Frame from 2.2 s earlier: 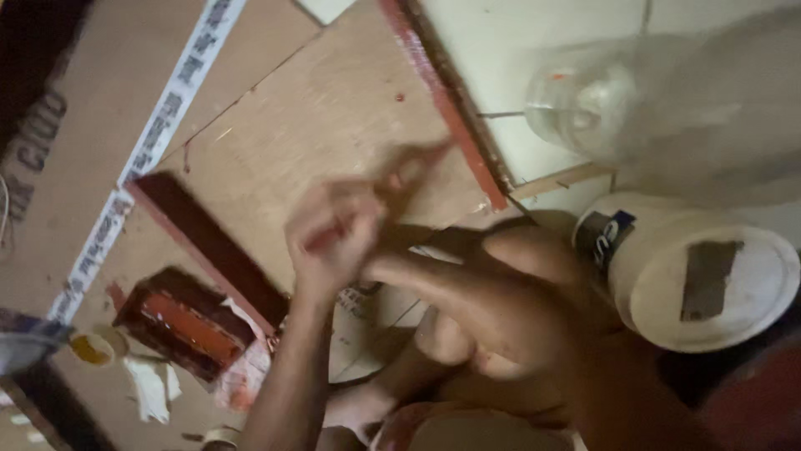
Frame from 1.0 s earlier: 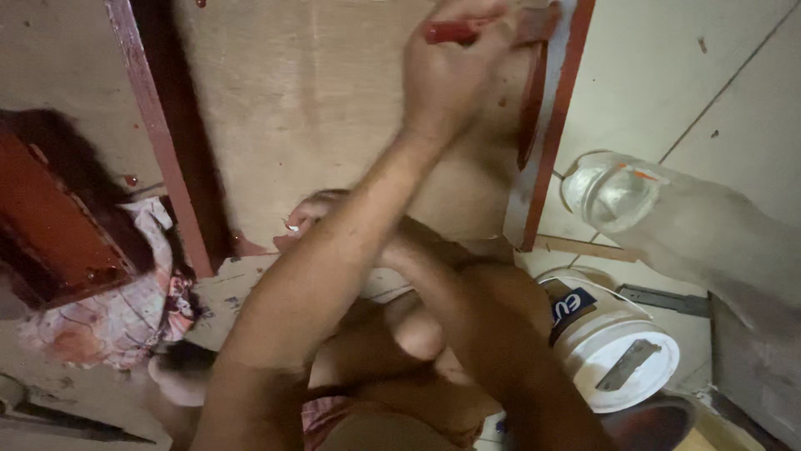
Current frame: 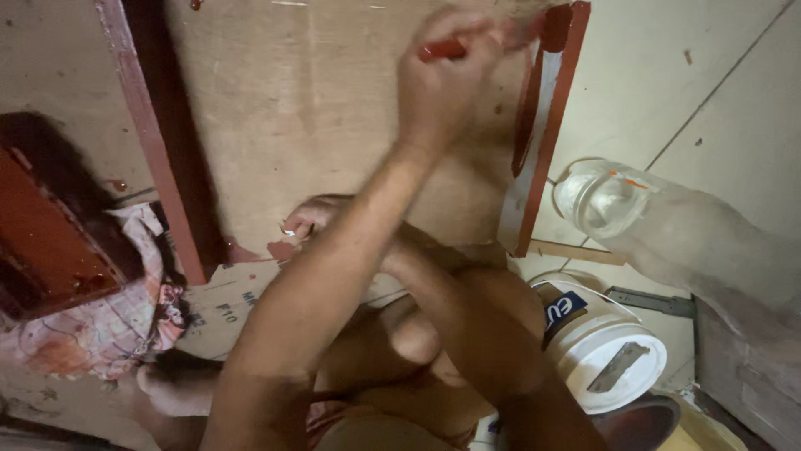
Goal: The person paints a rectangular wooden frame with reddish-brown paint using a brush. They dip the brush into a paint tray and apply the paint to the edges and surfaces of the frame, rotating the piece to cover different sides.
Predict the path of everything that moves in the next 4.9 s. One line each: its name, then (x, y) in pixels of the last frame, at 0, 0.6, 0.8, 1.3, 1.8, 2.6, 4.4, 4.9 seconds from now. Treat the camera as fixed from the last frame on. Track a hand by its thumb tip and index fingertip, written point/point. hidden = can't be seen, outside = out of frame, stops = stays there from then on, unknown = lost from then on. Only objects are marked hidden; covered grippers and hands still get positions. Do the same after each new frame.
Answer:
red-handled paintbrush: (491, 38) (495, 42) (484, 39) (486, 77) (494, 72) (515, 4) hidden hidden
left hand: (487, 22)/(486, 14) (494, 41)/(497, 26) (496, 48)/(505, 27) (487, 74)/(497, 59) (492, 69)/(497, 58) outside unknown
right hand: (303, 258)/(292, 228) (302, 251)/(295, 224) (298, 245)/(292, 222) (306, 241)/(294, 220) (306, 237)/(295, 218) (294, 241)/(294, 221) (300, 244)/(305, 219) (306, 239)/(293, 210)

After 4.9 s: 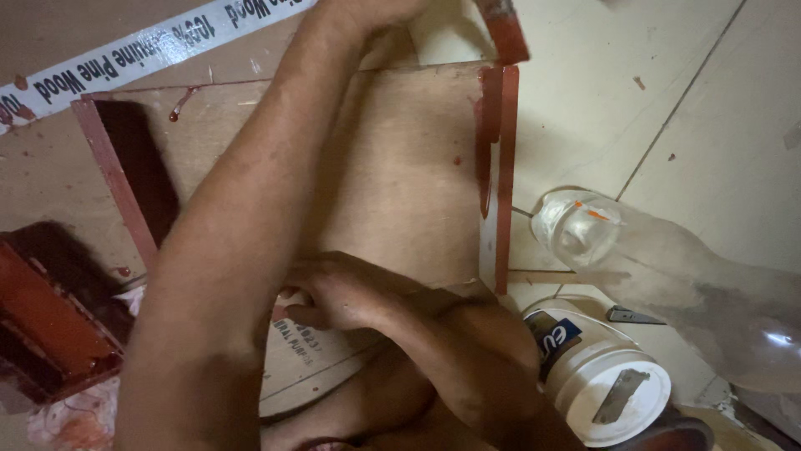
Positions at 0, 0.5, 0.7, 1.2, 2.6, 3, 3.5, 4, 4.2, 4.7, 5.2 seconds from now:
red-handled paintbrush: hidden (468, 6) (496, 19) (505, 27) (493, 100) (385, 61) (365, 88) (391, 135) (455, 145) (229, 149) (135, 169)
right hand: (280, 316)/(266, 289) (280, 315)/(273, 290) (274, 309)/(273, 286) (273, 309)/(271, 287) (264, 311)/(259, 286) (265, 312)/(259, 287) (265, 312)/(256, 287) (262, 323)/(255, 299) (260, 330)/(255, 308) (252, 329)/(253, 312) (270, 335)/(260, 309)

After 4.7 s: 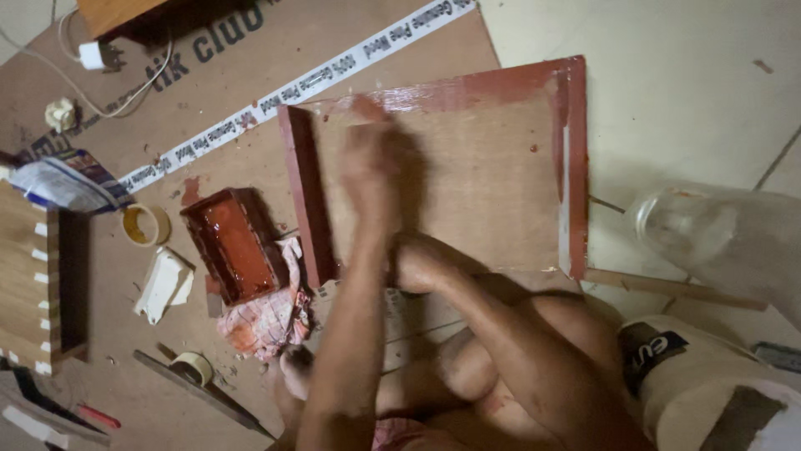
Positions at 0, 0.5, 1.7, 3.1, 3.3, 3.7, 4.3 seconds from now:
red-handled paintbrush: (369, 132) (318, 143) (207, 81) (286, 128) (300, 136) (371, 148) (232, 245)
left hand: (382, 136)/(391, 139) (333, 153)/(328, 139) (201, 55)/(200, 69) (297, 118)/(284, 113) (313, 132)/(306, 122) (362, 156)/(358, 147) (239, 256)/(231, 248)
right hand: (372, 271)/(374, 262) (384, 278)/(379, 259) (371, 273)/(381, 255) (375, 275)/(381, 257) (375, 273)/(382, 256) (388, 273)/(384, 255) (385, 282)/(379, 261)

